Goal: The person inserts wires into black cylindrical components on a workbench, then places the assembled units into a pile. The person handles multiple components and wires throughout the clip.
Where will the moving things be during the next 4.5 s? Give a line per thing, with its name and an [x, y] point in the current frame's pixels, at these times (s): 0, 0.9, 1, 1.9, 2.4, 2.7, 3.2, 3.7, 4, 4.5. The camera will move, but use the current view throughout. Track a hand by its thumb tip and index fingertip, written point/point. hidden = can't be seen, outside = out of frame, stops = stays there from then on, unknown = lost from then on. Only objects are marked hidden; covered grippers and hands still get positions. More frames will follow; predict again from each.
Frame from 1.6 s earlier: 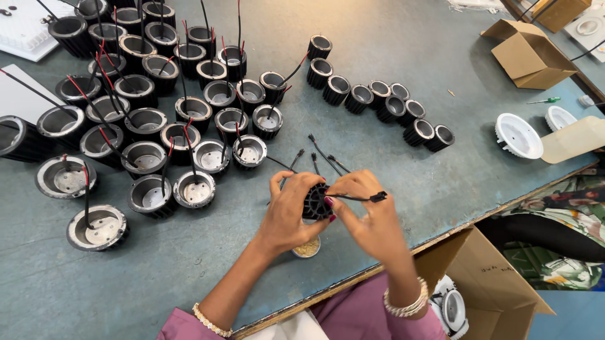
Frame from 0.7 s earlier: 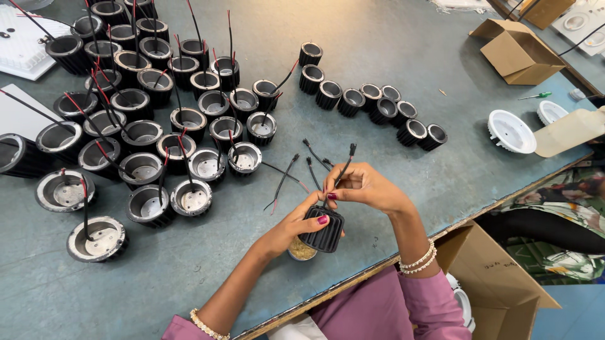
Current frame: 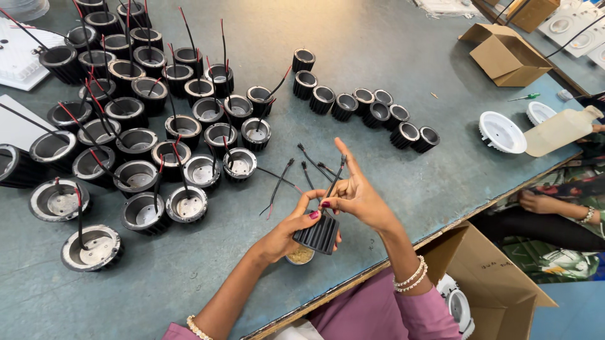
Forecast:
black finned cylindrical housing: [318, 232] [290, 200] [290, 199] [285, 112] [277, 115] stops
black finned cylindrical housing: [405, 135] [405, 135] [405, 135] [405, 135] [404, 138] [394, 152] [380, 155] [305, 198] [302, 198] [291, 189]
black wire with connector: [336, 179] [286, 229] [287, 227] [295, 99] hidden hidden hidden hidden hidden hidden
black wire with connector: [327, 170] [327, 170] [327, 170] [327, 170] [327, 170] [327, 170] [327, 170] [340, 175] [349, 174] [365, 165]
left hand: [316, 212]/[328, 195] [275, 180]/[305, 179] [274, 180]/[303, 180] [268, 173]/[296, 173] [270, 177]/[294, 177] [290, 187]/[301, 180] [304, 194]/[304, 176] [321, 217]/[313, 178] [316, 213]/[305, 179] [312, 203]/[292, 171]
right hand: [325, 203]/[337, 145] [324, 206]/[318, 188] [315, 219]/[308, 204] [295, 97]/[291, 95] [386, 141]/[393, 137] [390, 144]/[399, 135] [381, 155]/[388, 142] [353, 180]/[357, 174] [366, 181]/[370, 180] [361, 186]/[360, 186]

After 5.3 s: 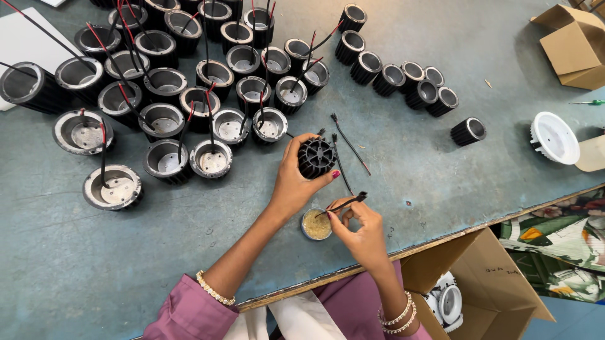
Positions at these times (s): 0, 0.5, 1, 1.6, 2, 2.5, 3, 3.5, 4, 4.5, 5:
black finned cylindrical housing: [317, 158] [327, 169] [338, 184] [342, 188] [339, 192] [338, 201] [335, 198] [310, 155] [325, 153] [325, 103] [315, 100]
black wire with connector: [341, 205] [426, 202] [426, 223] [398, 225] [376, 226] [386, 226] [344, 209] [320, 200] [335, 159] [349, 91] [331, 85]
left hand: [336, 175]/[317, 139] [342, 191]/[332, 151] [349, 211]/[348, 168] [352, 213]/[351, 171] [346, 215]/[350, 175] [351, 226]/[353, 173] [349, 221]/[347, 169] [287, 138]/[313, 138] [294, 141]/[329, 148] [300, 142]/[324, 150] [304, 146]/[325, 153]
right hand: [330, 216]/[333, 210] [390, 207]/[398, 200] [378, 208]/[390, 201] [357, 200]/[367, 196] [346, 203]/[350, 191] [340, 200]/[334, 161] [342, 183]/[329, 154] [362, 173]/[355, 157] [338, 156]/[334, 147] [336, 100]/[335, 103] [408, 111]/[431, 94]

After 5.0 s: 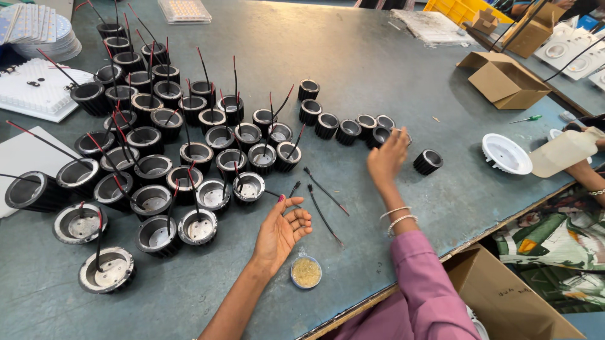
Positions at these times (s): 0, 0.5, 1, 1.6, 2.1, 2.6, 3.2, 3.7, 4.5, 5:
black finned cylindrical housing: [402, 141] [404, 140] [403, 140] [397, 192] [401, 219] [385, 231] [300, 215] [292, 213] stops
black wire with connector: [325, 191] [325, 191] [325, 191] [325, 191] [325, 191] [325, 191] [340, 199] [325, 190] [304, 232] [300, 230]
left hand: [281, 200]/[302, 202] [287, 204]/[306, 207] [287, 203]/[306, 207] [292, 208]/[303, 208] [299, 218]/[304, 217] [317, 230]/[317, 207] [313, 222]/[295, 196] [306, 216]/[289, 196] [310, 220]/[294, 199] [316, 225]/[297, 200]
right hand: [372, 150]/[386, 132] [397, 142]/[398, 134] [396, 142]/[394, 135] [391, 201]/[390, 189] [388, 224]/[389, 214] [399, 230]/[397, 225] [352, 218]/[352, 209] [334, 198]/[337, 195] [338, 259]/[335, 251] [339, 261]/[337, 252]

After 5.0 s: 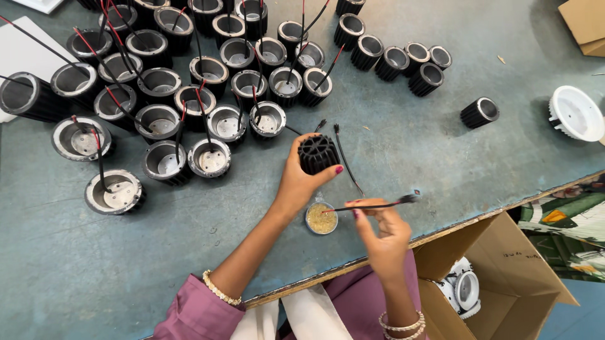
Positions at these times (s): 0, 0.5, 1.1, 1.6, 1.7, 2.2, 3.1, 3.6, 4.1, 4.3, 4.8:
black finned cylindrical housing: [319, 156] [343, 179] [351, 194] [351, 196] [351, 196] [351, 196] [352, 201] [349, 199] [343, 196] [342, 195] [317, 154]
black wire with connector: [369, 207] [426, 204] [418, 229] [397, 237] [394, 240] [388, 249] [383, 224] [387, 200] [352, 189] [351, 189] [333, 199]
left hand: [339, 170]/[322, 138] [349, 196]/[354, 162] [353, 210]/[367, 180] [352, 213]/[368, 183] [352, 213]/[368, 184] [351, 213]/[368, 183] [352, 215]/[370, 187] [353, 220]/[367, 184] [354, 217]/[362, 175] [355, 216]/[360, 175] [316, 158]/[300, 112]
right hand: [358, 212]/[358, 203] [423, 209]/[426, 198] [397, 216]/[406, 212] [383, 219]/[389, 217] [381, 220]/[387, 219] [374, 226]/[380, 223] [370, 213]/[372, 203] [367, 200]/[369, 191] [355, 196]/[351, 180] [351, 193]/[350, 178] [389, 163]/[382, 153]

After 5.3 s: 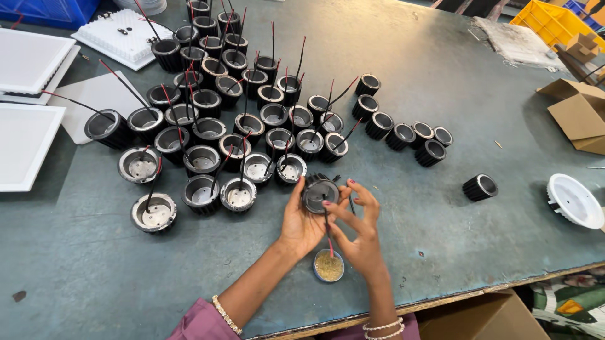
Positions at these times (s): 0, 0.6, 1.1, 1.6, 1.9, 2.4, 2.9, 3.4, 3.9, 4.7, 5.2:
black finned cylindrical housing: [320, 194] [371, 158] [347, 132] stops
black finned cylindrical housing: [368, 85] [368, 85] [368, 85] [368, 85] [370, 80] [382, 99] [384, 97] [384, 97] [401, 113] [376, 165] [376, 165]
black finned cylindrical housing: [365, 108] [365, 108] [365, 108] [365, 108] [366, 98] [391, 115] [395, 112] [395, 113] [414, 125] [401, 161] [400, 166]
black finned cylindrical housing: [379, 126] [379, 126] [379, 126] [379, 126] [382, 108] [401, 93] [404, 92] [410, 89] [425, 114] [449, 156] [447, 162]
black finned cylindrical housing: [400, 137] [400, 137] [400, 137] [400, 137] [400, 137] [400, 137] [400, 137] [400, 137] [400, 137] [406, 186] [408, 191]
black wire with connector: [327, 227] [390, 148] [353, 111] stops
black wire with connector: [336, 188] [336, 188] [336, 188] [336, 188] [336, 188] [336, 188] [336, 188] [336, 188] [336, 188] [317, 179] [326, 188]
left hand: [299, 181]/[333, 187] [322, 188]/[338, 188] [326, 194]/[342, 195] [331, 197]/[344, 198] [331, 197]/[343, 196] [316, 192]/[323, 191] [318, 196]/[324, 195] [319, 203]/[325, 202] [318, 199]/[323, 199] [320, 191]/[319, 184] [321, 202]/[322, 194]
right hand: [331, 225]/[330, 207] [385, 144]/[385, 143] [381, 133]/[383, 120] [380, 117]/[370, 106] [383, 103]/[370, 98] [394, 112]/[391, 100] [399, 106]/[392, 92] [390, 107]/[386, 91] [404, 123]/[402, 111] [408, 178]/[403, 166] [342, 200]/[345, 197]

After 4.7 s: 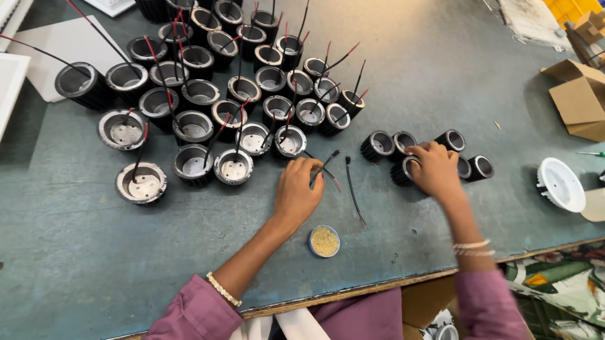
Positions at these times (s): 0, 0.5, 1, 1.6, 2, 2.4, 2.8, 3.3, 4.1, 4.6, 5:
black finned cylindrical housing: [377, 145] [377, 145] [377, 145] [377, 145] [377, 145] [377, 145] [374, 151] [361, 235] [366, 274] [364, 273] [364, 269]
black wire with connector: [322, 167] [323, 167] [425, 242] [358, 247] [380, 251] [441, 267] [489, 295] outside outside outside [442, 330]
black wire with connector: [322, 166] [324, 172] [334, 177] [329, 183] [344, 205] stops
left hand: [319, 174]/[318, 166] [318, 184]/[319, 175] [329, 188]/[332, 179] [324, 183]/[326, 176] [329, 184]/[332, 177] [364, 176]/[365, 162] [385, 167]/[377, 135] [362, 242]/[375, 227] [360, 284]/[386, 270] [360, 287]/[372, 270] [362, 291]/[368, 263]
right hand: [409, 164]/[406, 151] [339, 182]/[342, 179] [392, 235]/[387, 231] [335, 242]/[337, 235] [356, 253]/[355, 248] [414, 270]/[408, 266] [460, 282]/[456, 274] [499, 326]/[496, 316] outside outside/[457, 321] outside/[460, 295]

